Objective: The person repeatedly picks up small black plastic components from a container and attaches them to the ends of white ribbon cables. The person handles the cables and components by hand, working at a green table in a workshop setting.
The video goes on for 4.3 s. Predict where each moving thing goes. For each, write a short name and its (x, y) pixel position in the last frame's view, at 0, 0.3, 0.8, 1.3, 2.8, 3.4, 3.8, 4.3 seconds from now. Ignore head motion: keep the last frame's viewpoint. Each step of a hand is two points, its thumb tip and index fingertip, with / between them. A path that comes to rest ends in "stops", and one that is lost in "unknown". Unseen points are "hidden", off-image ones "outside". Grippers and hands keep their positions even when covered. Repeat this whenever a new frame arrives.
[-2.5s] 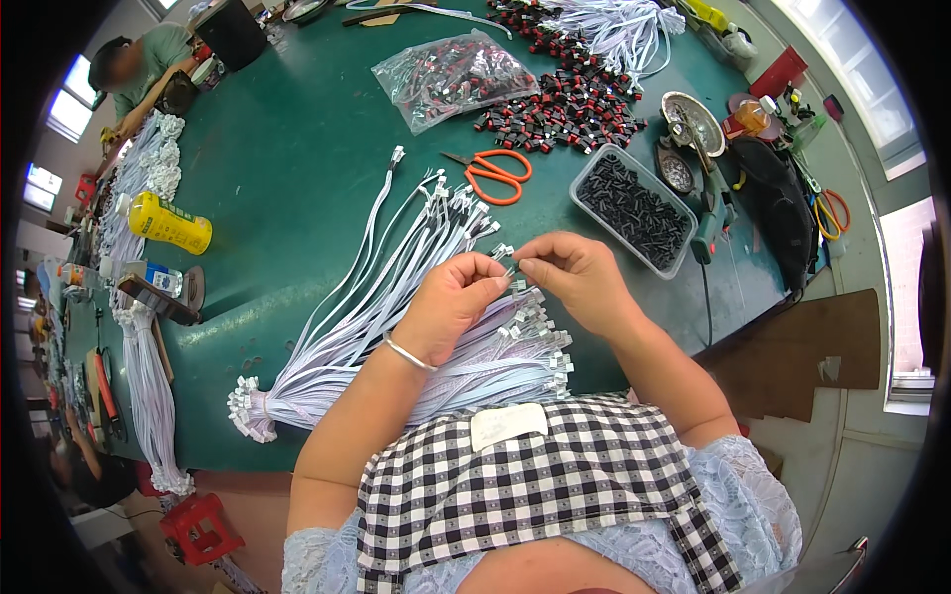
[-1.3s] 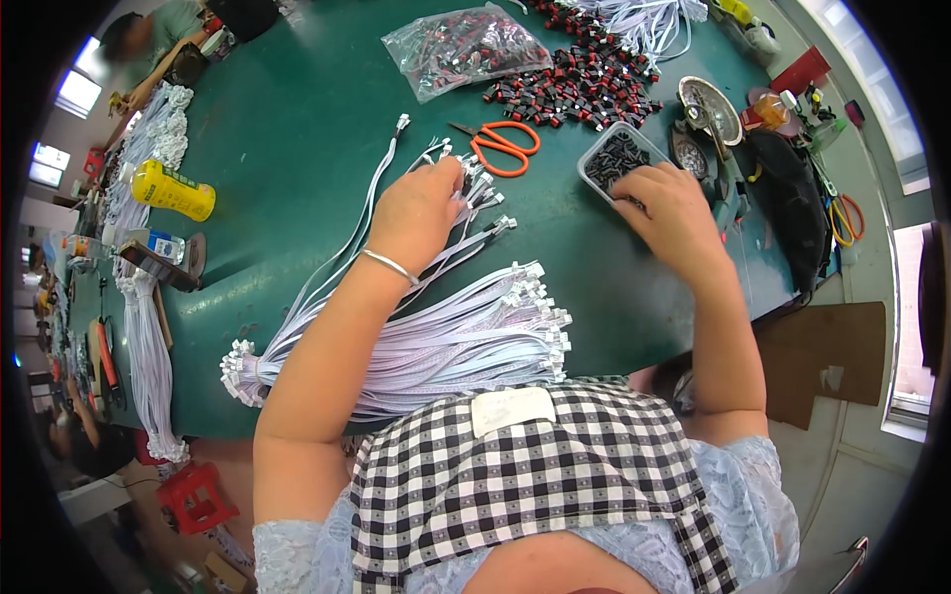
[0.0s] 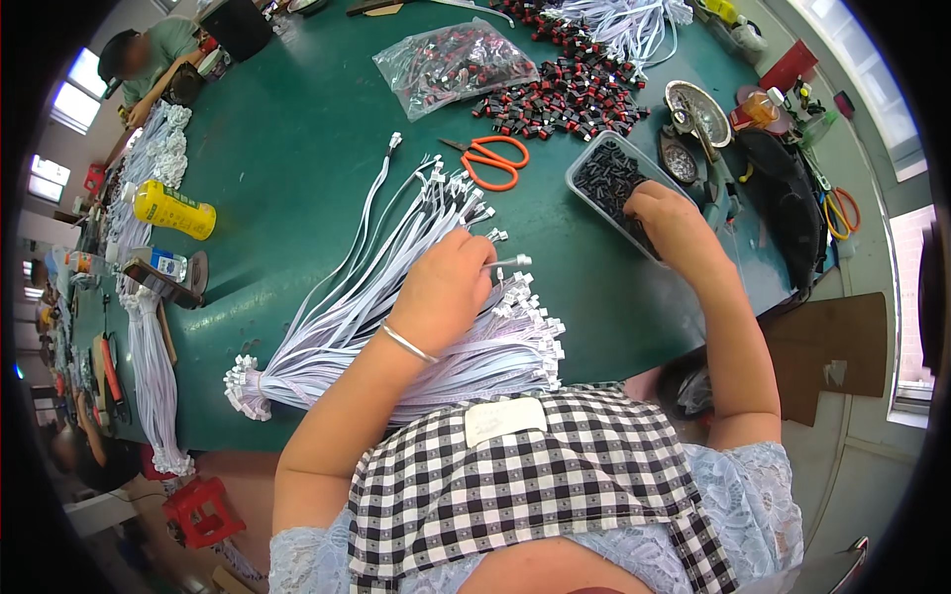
small black plastic sleeve: hidden hidden hidden (540, 259) (507, 270) (491, 285) hidden hidden
left hand: (489, 273)/(487, 260) (498, 279)/(498, 281) (480, 262)/(489, 260) (494, 270)/(497, 271) (494, 281)/(499, 274) (487, 291)/(485, 261) (472, 251)/(465, 236) (474, 269)/(476, 260)
right hand: (637, 216)/(631, 209) (638, 219)/(635, 215) (651, 216)/(642, 209) (551, 260)/(548, 250) (517, 277)/(514, 265) (509, 282)/(496, 253) (606, 204)/(606, 183) (645, 228)/(643, 221)

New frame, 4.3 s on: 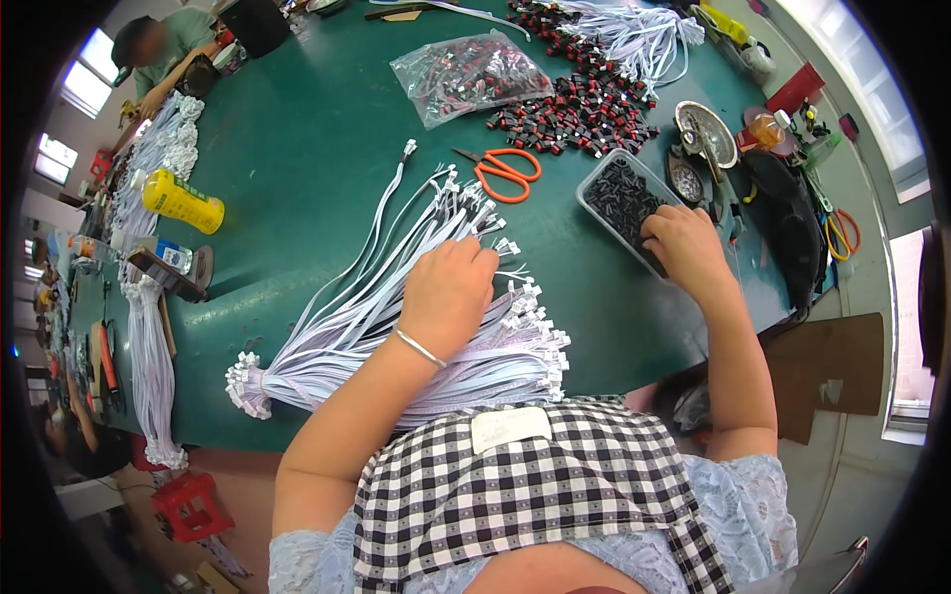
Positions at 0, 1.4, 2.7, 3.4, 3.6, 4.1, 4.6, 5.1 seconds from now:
bundle of white ribbon cables: (398, 324) (375, 327) (391, 322) (399, 323) stops
small black plastic sleeve: hidden (520, 269) (564, 274) (518, 274) (519, 275) (514, 279) (516, 287) (507, 299)
left hand: (483, 278)/(487, 269) (520, 289)/(508, 266) (497, 281)/(497, 276) (504, 287)/(504, 283) (504, 287)/(504, 283) (505, 297)/(507, 288) (503, 311)/(509, 282) (505, 311)/(501, 272)
right hand: (651, 244)/(650, 238) (527, 265)/(524, 255) (575, 281)/(570, 268) (528, 280)/(527, 268) (528, 281)/(526, 269) (529, 281)/(524, 270) (535, 291)/(529, 281) (519, 300)/(518, 291)

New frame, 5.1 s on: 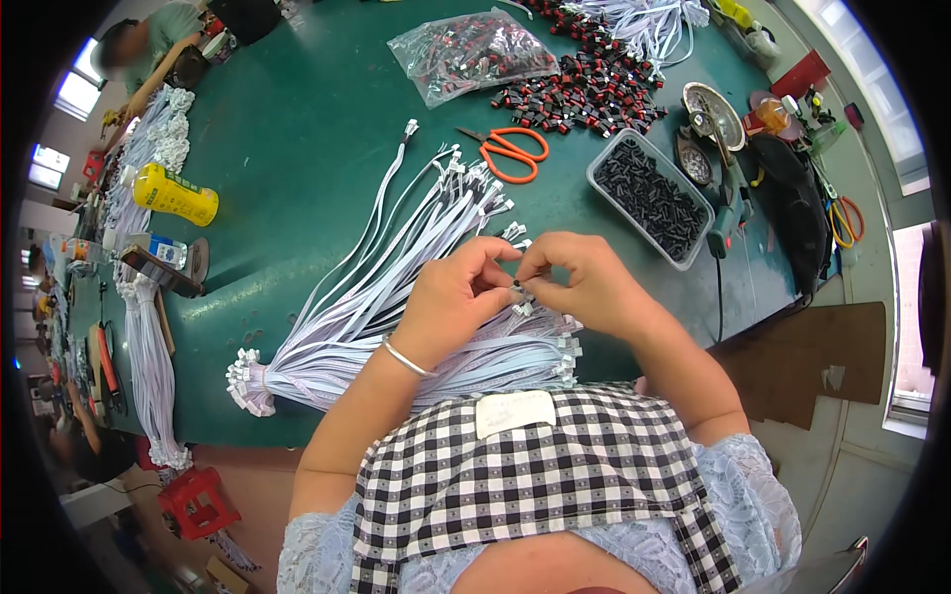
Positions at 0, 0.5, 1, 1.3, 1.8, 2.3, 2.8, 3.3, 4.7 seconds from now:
bundle of white ribbon cables: (404, 315) (407, 317) (402, 330) (393, 325) (389, 331) (396, 335) (406, 329) (409, 314) (409, 308)
left hand: (514, 297)/(510, 256) (496, 221)/(495, 203) (425, 298)/(431, 231) (408, 284)/(405, 219) (397, 251)/(384, 188) (394, 256)/(388, 201) (482, 255)/(481, 237) (505, 266)/(508, 256) (516, 275)/(520, 271)
right hand: (530, 285)/(528, 276) (537, 228)/(539, 187) (517, 395)/(484, 339) (517, 349)/(475, 305) (523, 419)/(481, 364) (521, 407)/(504, 342) (528, 345)/(534, 305) (647, 203)/(646, 180) (537, 268)/(536, 260)

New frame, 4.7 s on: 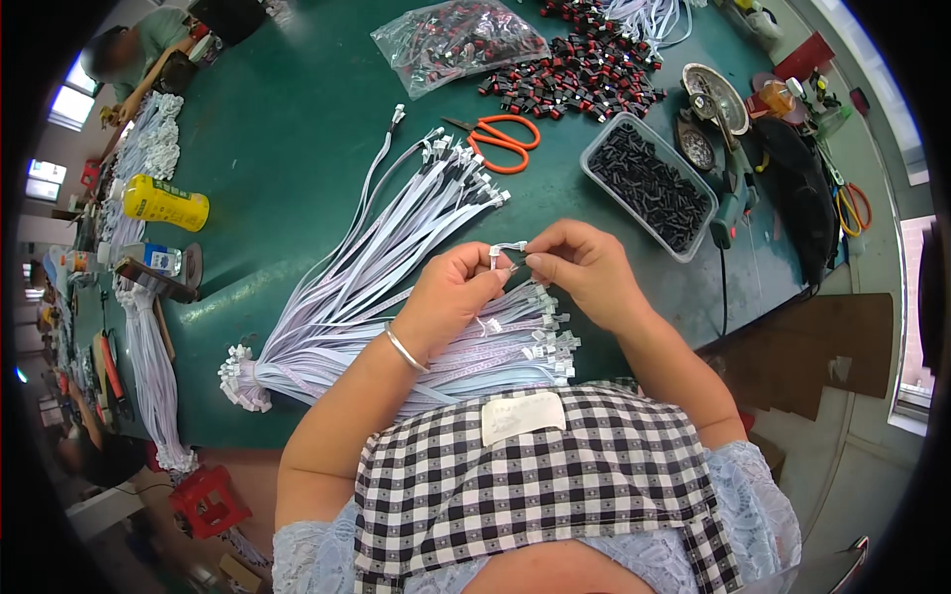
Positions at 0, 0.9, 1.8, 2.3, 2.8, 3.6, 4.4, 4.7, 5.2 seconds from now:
bundle of white ribbon cables: (398, 309) (398, 311) (393, 311) (394, 310) (400, 306) (388, 292) stops
small black plastic sleeve: (523, 260) (520, 263) (505, 276) hidden hidden hidden hidden hidden hidden
left hand: (507, 271)/(512, 267) (506, 273)/(510, 267) (501, 286)/(496, 248) (488, 232)/(483, 223) (497, 240)/(497, 234) (523, 245)/(518, 235) (524, 247)/(519, 239) (528, 243)/(527, 231) (520, 243)/(524, 221)
right hand: (529, 263)/(529, 254) (530, 268)/(528, 258) (517, 278)/(516, 260) (527, 297)/(519, 245) (536, 331)/(538, 323) (542, 235)/(541, 234) (599, 190)/(599, 193) (677, 184)/(669, 155) (667, 181)/(670, 171)

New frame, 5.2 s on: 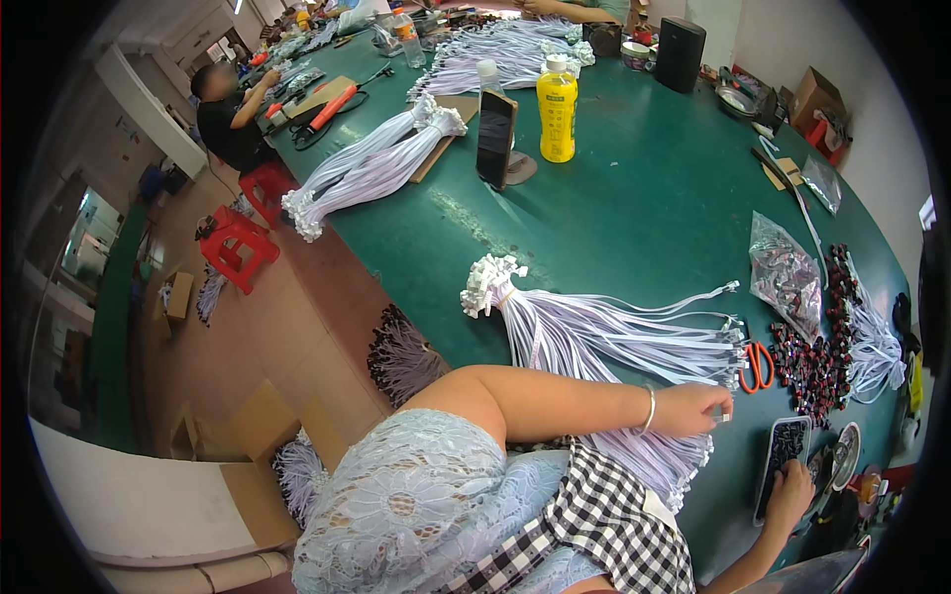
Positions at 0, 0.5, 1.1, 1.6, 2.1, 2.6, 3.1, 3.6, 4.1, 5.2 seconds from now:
bundle of white ribbon cables: (614, 356) (615, 358) (609, 366) (638, 379) (636, 380) (637, 380) (637, 380) (644, 381) (630, 375) (635, 377)
small black plastic sleeve: hidden hidden hidden hidden (716, 437) (732, 435) (715, 429) hidden hidden (716, 418)
left hand: (709, 427)/(722, 419) (709, 427)/(722, 417) (705, 424)/(720, 413) (703, 429)/(711, 422) (699, 428)/(702, 427) (703, 410)/(706, 409) (701, 425)/(704, 421) (705, 405)/(710, 400) (703, 397)/(708, 395) (699, 414)/(705, 412)
right hand: (780, 477)/(787, 474) (788, 473)/(795, 466) (788, 469)/(793, 468) (721, 476)/(727, 474) (718, 444)/(717, 439) (735, 439)/(732, 434) (715, 436)/(725, 417) (708, 427)/(725, 404) (688, 420)/(688, 415) (721, 423)/(721, 411)

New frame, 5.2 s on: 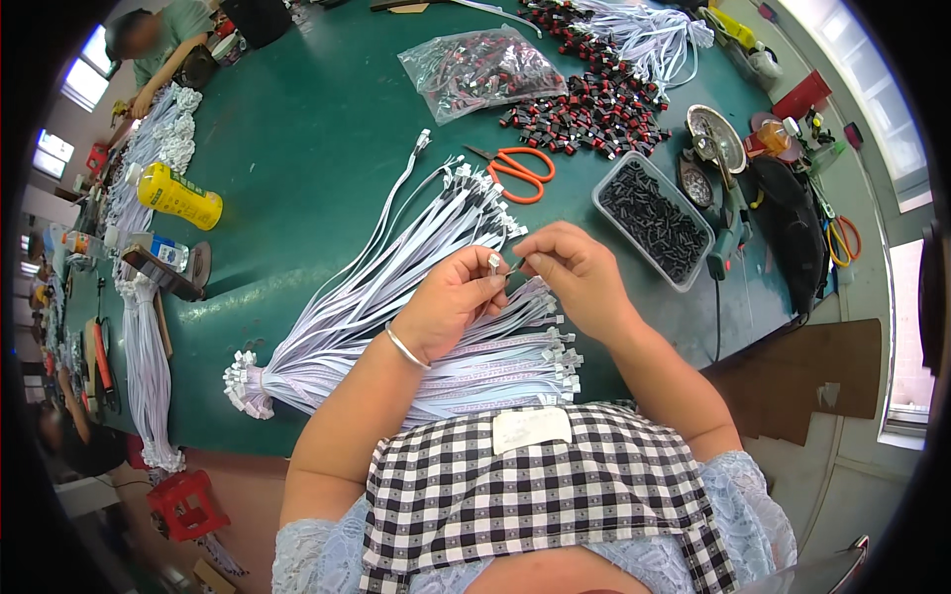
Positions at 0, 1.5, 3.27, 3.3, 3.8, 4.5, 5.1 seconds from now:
small black plastic sleeve: (520, 264) (501, 280) hidden hidden hidden hidden hidden
left hand: (501, 277)/(504, 269) (497, 296)/(501, 273) (475, 247)/(482, 248) (473, 243)/(480, 244) (468, 237)/(476, 230) (503, 278)/(505, 265) (518, 298)/(521, 297)
right hand: (531, 262)/(518, 253) (522, 281)/(507, 251) (524, 388)/(526, 355) (524, 394)/(527, 363) (646, 245)/(646, 225) (654, 229)/(659, 224) (601, 312)/(604, 300)

